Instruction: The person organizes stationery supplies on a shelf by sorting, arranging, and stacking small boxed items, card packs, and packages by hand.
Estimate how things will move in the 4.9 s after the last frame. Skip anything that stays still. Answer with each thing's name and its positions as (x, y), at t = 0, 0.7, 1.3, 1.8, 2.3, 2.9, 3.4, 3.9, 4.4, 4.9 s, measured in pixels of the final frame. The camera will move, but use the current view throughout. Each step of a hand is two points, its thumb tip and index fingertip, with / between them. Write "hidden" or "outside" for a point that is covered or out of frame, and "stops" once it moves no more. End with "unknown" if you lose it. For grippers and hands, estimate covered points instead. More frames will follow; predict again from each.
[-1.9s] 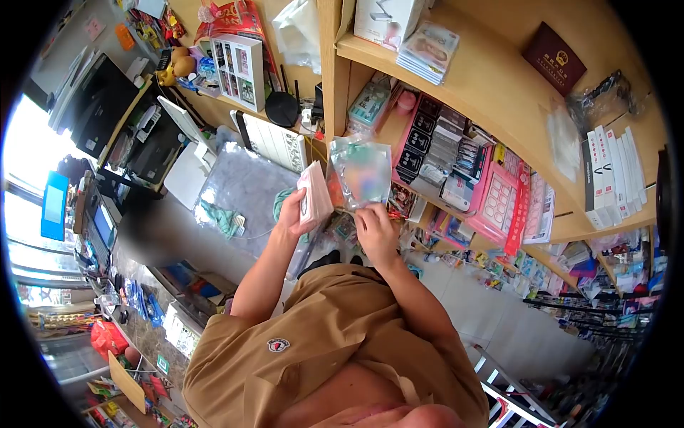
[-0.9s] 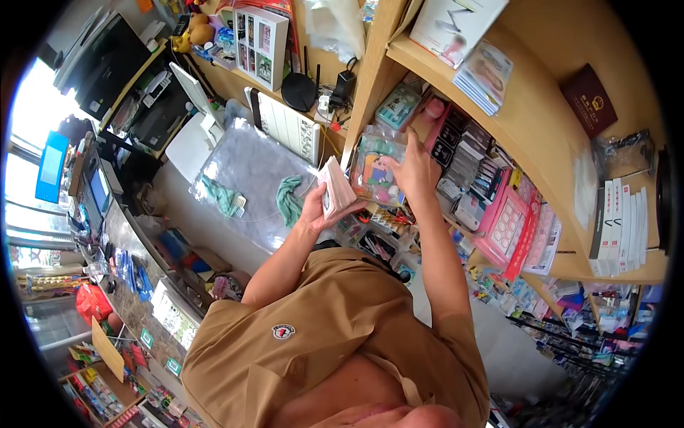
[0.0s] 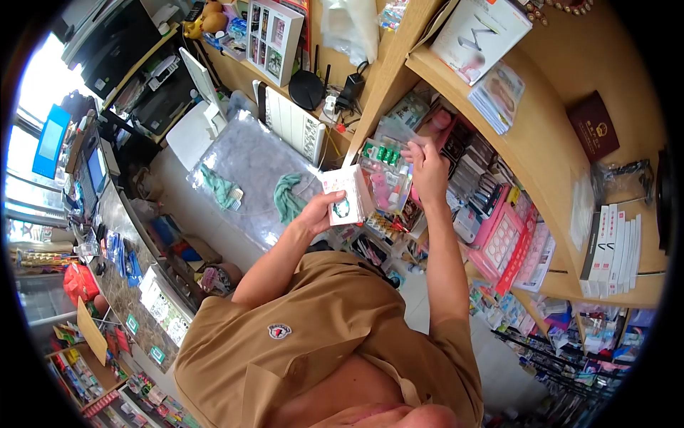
stack of pink card packs: (347, 196) (358, 198) (343, 215) (345, 213) (349, 210) (343, 207) (355, 163) (338, 170) (325, 199) (349, 218)
clear tray of colorful small items: (384, 175) (384, 175) (384, 175) (384, 175) (384, 175) (384, 175) (384, 175) (398, 152) (383, 181) (385, 173)
stack of teal plastic cases: (408, 111) (408, 111) (404, 118) (405, 124) (413, 121) (416, 114) (424, 117) stops
left hand: (342, 193)/(353, 185) (362, 199)/(364, 187) (347, 217)/(349, 200) (349, 215)/(350, 199) (355, 211)/(357, 196) (350, 209)/(354, 197) (358, 166)/(362, 159) (332, 166)/(344, 153) (318, 197)/(334, 183) (345, 217)/(355, 203)
right hand: (411, 144)/(412, 143) (440, 145)/(437, 135) (417, 106)/(413, 119) (418, 113)/(407, 119) (424, 111)/(411, 110) (439, 115)/(432, 111) (452, 171)/(447, 165) (388, 178)/(390, 175) (387, 220)/(386, 211) (423, 202)/(416, 190)

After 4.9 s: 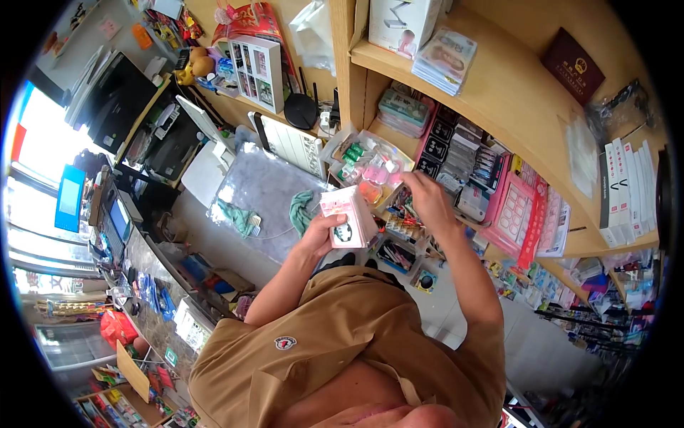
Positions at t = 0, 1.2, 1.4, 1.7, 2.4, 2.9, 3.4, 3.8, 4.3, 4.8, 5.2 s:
stack of pink card packs: (348, 217) (375, 172) (362, 191) (342, 208) (345, 234) (336, 238) (340, 236) (340, 232) (359, 211) (423, 235) (411, 247)
clear tray of colorful small items: (368, 167) (383, 145) (386, 145) (385, 144) (374, 145) (380, 151) (386, 146) stops
left hand: (343, 217)/(353, 203) (376, 168)/(381, 162) (357, 188)/(365, 180) (337, 204)/(349, 194) (344, 232)/(352, 226) (335, 236)/(342, 230) (337, 233)/(345, 227) (339, 230)/(346, 222) (361, 207)/(365, 198) (425, 238)/(429, 222) (408, 256)/(418, 237)
right hand: (415, 187)/(405, 176) (414, 153)/(415, 152) (389, 181)/(397, 168) (390, 170)/(397, 163) (375, 123)/(378, 115) (367, 119)/(369, 112) (408, 144)/(409, 137) (411, 124)/(417, 109) (416, 191)/(417, 184) (416, 252)/(432, 243) (402, 263)/(422, 246)

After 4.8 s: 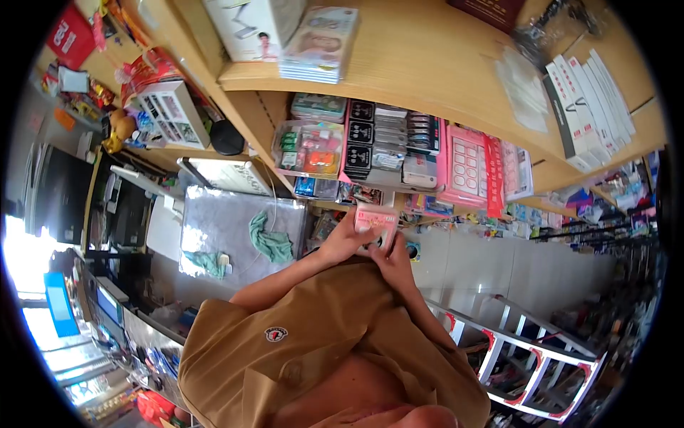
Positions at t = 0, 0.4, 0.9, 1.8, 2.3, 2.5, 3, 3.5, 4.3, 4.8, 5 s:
stack of pink card packs: (375, 226) (369, 241) (354, 251) (380, 272) (373, 269) (386, 245) (329, 241) (357, 277) (352, 248) (315, 246) (340, 267)
bundle of clear plastic sleeves: (522, 88) (522, 88) (522, 88) (522, 88) (505, 89) (473, 98) (465, 211) (385, 267) (377, 255) (416, 175) (423, 138)
left hand: (377, 229)/(377, 210) (369, 251)/(372, 228) (358, 257)/(351, 241) (385, 275)/(385, 262) (380, 271)/(380, 254) (391, 251)/(391, 227) (312, 248)/(344, 200) (355, 279)/(368, 262) (344, 237)/(362, 240) (299, 240)/(332, 234) (332, 262)/(354, 253)
right hand: (375, 245)/(389, 229) (365, 261)/(380, 235) (353, 271)/(364, 242) (552, 139)/(562, 127) (494, 135)/(516, 97) (489, 139)/(499, 108) (482, 230)/(494, 199) (388, 264)/(391, 253) (398, 265)/(385, 242) (427, 184)/(429, 175) (441, 82)/(448, 70)

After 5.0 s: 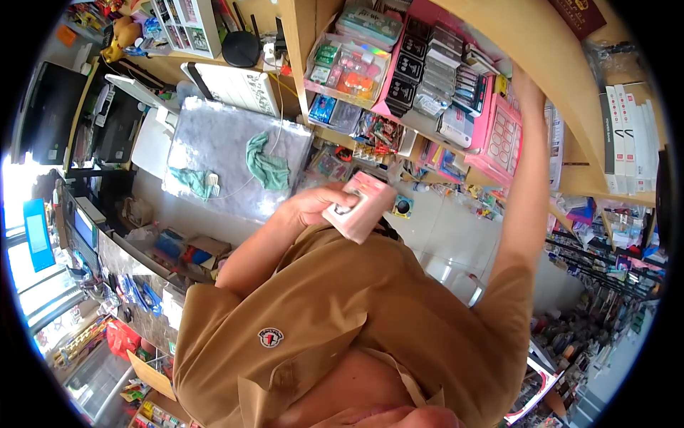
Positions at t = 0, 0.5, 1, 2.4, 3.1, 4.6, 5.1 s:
stack of pink card packs: (358, 207) (281, 224) (320, 225) (324, 223) (329, 219) (333, 221) (334, 220)
bundle of clear plastic sleeves: (475, 94) (488, 43) (476, 36) (453, 23) (457, 23) (437, 15) (437, 16)
left hand: (352, 199)/(373, 195) (267, 221)/(296, 199) (309, 222)/(337, 203) (315, 222)/(337, 202) (323, 216)/(343, 200) (327, 219)/(341, 205) (330, 220)/(344, 205)
right hand: (508, 51)/(517, 43) (500, 36)/(508, 27) (487, 37)/(492, 21) (468, 23)/(475, 20) (467, 21)/(476, 17) (453, 21)/(454, 11) (454, 22)/(459, 14)

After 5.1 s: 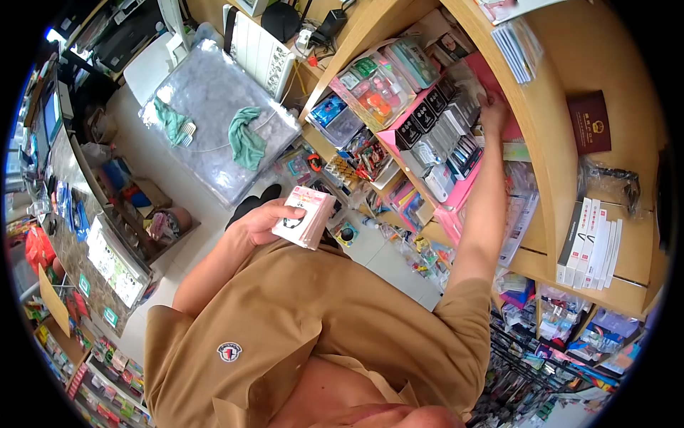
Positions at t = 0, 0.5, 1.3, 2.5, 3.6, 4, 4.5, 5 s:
stack of pink card packs: (305, 217) (308, 219) (303, 222) (310, 211) (312, 213) (331, 183) (373, 223) (368, 226)
bundle of clear plastic sleeves: (468, 83) (469, 86) (461, 78) (473, 90) (473, 98) hidden hidden hidden
left hand: (303, 215)/(317, 208) (306, 215)/(320, 208) (301, 219)/(315, 212) (308, 207)/(323, 202) (311, 210)/(326, 204) (333, 186)/(338, 171) (371, 222)/(377, 201) (372, 225)/(374, 221)
right hand: (480, 95)/(487, 91) (485, 106)/(490, 102) (475, 80)/(481, 71) (493, 112)/(497, 107) (492, 102)/(499, 98) (483, 159)/(471, 155) (373, 233)/(386, 221) (430, 239)/(434, 235)

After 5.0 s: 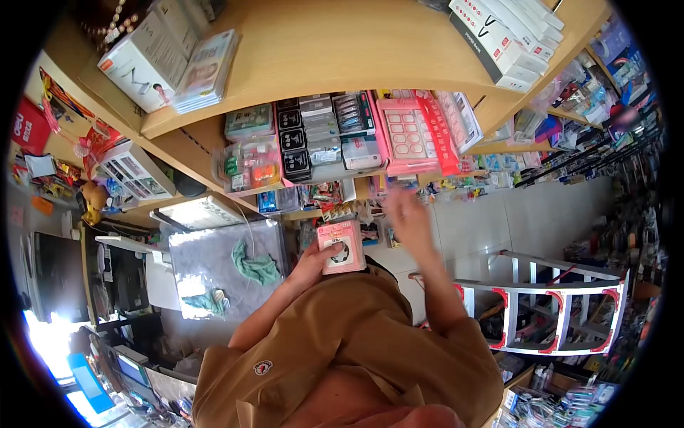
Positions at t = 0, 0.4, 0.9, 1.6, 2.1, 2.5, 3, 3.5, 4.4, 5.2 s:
stack of pink card packs: (341, 247) (331, 259) (326, 264) (320, 267) (315, 255) (335, 250) (320, 249) (347, 238) (369, 205) (359, 147)
long red package with lettering: (438, 133) (429, 113) (434, 105) (279, 132) (283, 149) (288, 148) stops
left hand: (339, 246)/(344, 238) (326, 256)/(335, 252) (321, 262)/(328, 257) (314, 266)/(322, 261) (308, 256)/(318, 249) (329, 243)/(338, 241) (319, 248)/(320, 239) (342, 252)/(336, 229) (353, 232)/(347, 215) (349, 161)/(340, 161)
right hand: (390, 204)/(393, 195) (428, 134)/(435, 113) (439, 123)/(446, 104) (274, 154)/(278, 145) (305, 166)/(316, 153) (303, 204)/(300, 181) (341, 230)/(347, 210) (348, 249)/(354, 227) (367, 217)/(375, 191) (362, 151)/(376, 122)

